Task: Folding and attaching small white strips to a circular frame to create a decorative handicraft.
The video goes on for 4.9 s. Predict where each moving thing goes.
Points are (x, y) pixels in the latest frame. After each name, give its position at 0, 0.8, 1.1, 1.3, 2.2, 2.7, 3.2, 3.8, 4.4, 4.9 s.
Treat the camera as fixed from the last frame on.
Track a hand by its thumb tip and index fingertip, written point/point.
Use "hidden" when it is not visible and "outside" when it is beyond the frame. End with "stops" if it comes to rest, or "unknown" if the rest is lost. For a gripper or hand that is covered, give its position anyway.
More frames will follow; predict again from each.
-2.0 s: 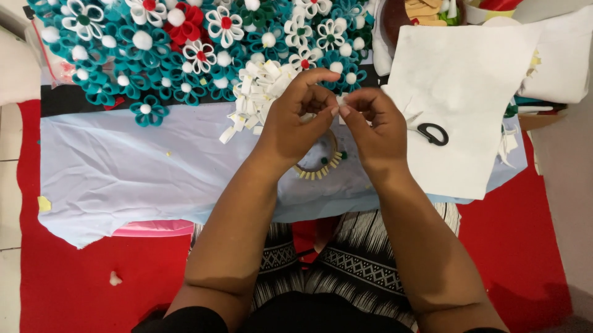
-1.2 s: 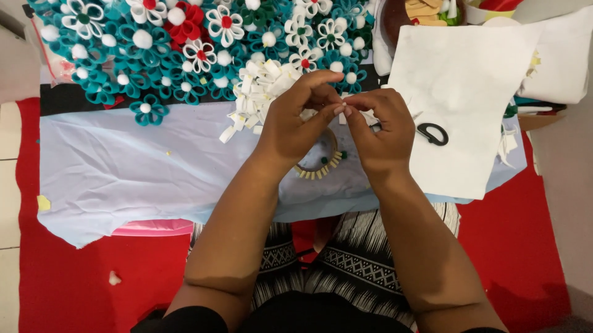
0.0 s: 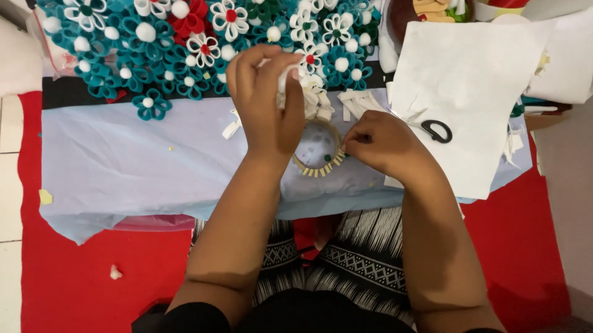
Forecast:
white felt strip: hidden hidden hidden (368, 97) (347, 94) (347, 101) (347, 103) (339, 108) (337, 118) (339, 118)
small yellow tape piece: (343, 152) (365, 104) (373, 87) (380, 73) (377, 80) (383, 71) (382, 73) (361, 96) (341, 119) hidden
left hand: (295, 73)/(301, 58) (332, 126)/(343, 130) (327, 119)/(342, 120) (330, 111)/(345, 106) (340, 108)/(333, 67) (338, 104)/(343, 76) (339, 106)/(350, 79) (332, 113)/(321, 60) (336, 126)/(332, 66) (335, 124)/(332, 65)
right hand: (350, 147)/(347, 148) (372, 104)/(372, 89) (365, 111)/(366, 82) (372, 101)/(380, 76) (344, 105)/(376, 78) (347, 105)/(383, 69) (349, 107)/(383, 72) (353, 115)/(349, 112) (348, 125)/(348, 119) (344, 122)/(350, 116)

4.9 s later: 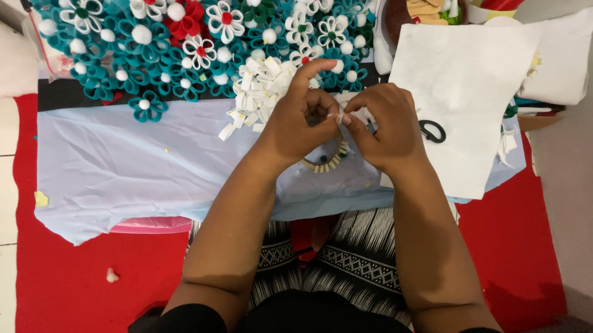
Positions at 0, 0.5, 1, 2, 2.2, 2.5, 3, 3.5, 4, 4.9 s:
white felt strip: (339, 117) (339, 103) (339, 103) (342, 106) (345, 107) (349, 111) (349, 116) (339, 98) (340, 101) hidden
left hand: (335, 122)/(332, 64) (334, 110)/(330, 63) (336, 107)/(327, 66) (338, 109)/(338, 73) (342, 111)/(339, 67) (342, 109)/(346, 74) (347, 120)/(342, 73) (341, 103)/(332, 72) (344, 105)/(338, 74) (307, 94)/(331, 90)
right hand: (344, 121)/(349, 115) (346, 110)/(347, 107) (340, 110)/(344, 107) (352, 106)/(348, 104) (358, 104)/(353, 105) (352, 105)/(350, 109) (349, 120)/(347, 110) (341, 99)/(345, 92) (345, 102)/(347, 101) (352, 137)/(351, 143)

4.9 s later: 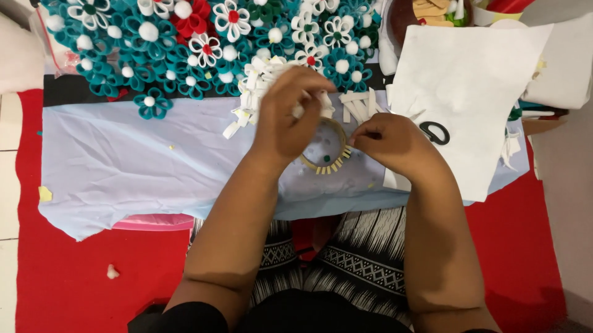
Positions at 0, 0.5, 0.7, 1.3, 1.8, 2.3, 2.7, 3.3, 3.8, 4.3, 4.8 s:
white felt strip: hidden hidden hidden (367, 87) (350, 106) (350, 104) (347, 101) (339, 97) (340, 98) (338, 93) (343, 101)
small yellow tape piece: (349, 148) (361, 119) (366, 107) (382, 69) (369, 80) (382, 70) (380, 75) hidden hidden hidden hidden
left hand: (312, 94)/(337, 90) (338, 129)/(344, 136) (336, 121)/(344, 130) (334, 105)/(351, 102) (348, 110)/(349, 83) (341, 102)/(336, 75) (345, 106)/(339, 77) (340, 104)/(333, 73) (341, 108)/(337, 76) (338, 98)/(328, 69) (350, 108)/(347, 88)
right hand: (356, 137)/(355, 144) (370, 127)/(366, 131) (364, 120)/(366, 93) (377, 102)/(382, 73) (356, 108)/(372, 79) (357, 114)/(382, 69) (354, 110)/(380, 75) (351, 111)/(351, 111) (351, 108)/(349, 109) (343, 119)/(346, 96) (354, 105)/(354, 105)

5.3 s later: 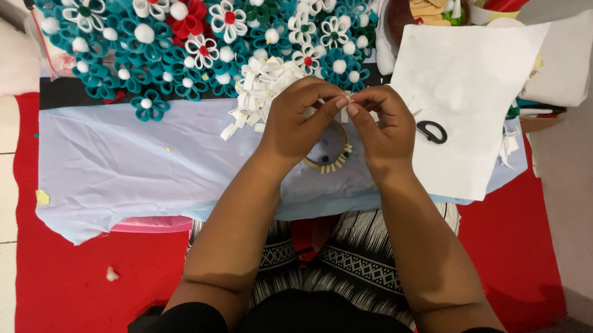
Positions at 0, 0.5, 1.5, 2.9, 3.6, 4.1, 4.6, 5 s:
small yellow tape piece: hidden hidden hidden hidden (359, 74) (351, 59) (329, 66) (339, 63)
left hand: (345, 97)/(348, 95) (343, 94)/(354, 95) (300, 74)/(292, 68) (331, 134)/(342, 144) (254, 76)/(270, 89) (261, 78)/(263, 76) (263, 75)/(264, 72) (269, 73)/(273, 70)
right hand: (350, 105)/(354, 100) (357, 101)/(353, 101) (385, 90)/(382, 85) (376, 127)/(369, 127) (356, 111)/(361, 80) (348, 96)/(353, 62) (342, 111)/(331, 68) (347, 112)/(342, 63)

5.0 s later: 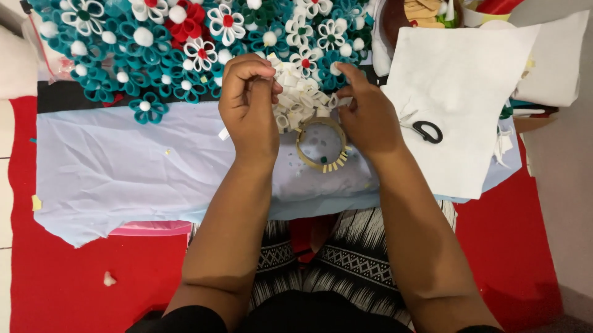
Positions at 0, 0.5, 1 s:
white felt strip: (341, 102) (322, 100) hidden
left hand: (265, 76)/(270, 73) (273, 79)/(276, 75) (278, 82)/(283, 76)
right hand: (345, 114)/(339, 65) (329, 103)/(335, 61) (352, 109)/(343, 67)

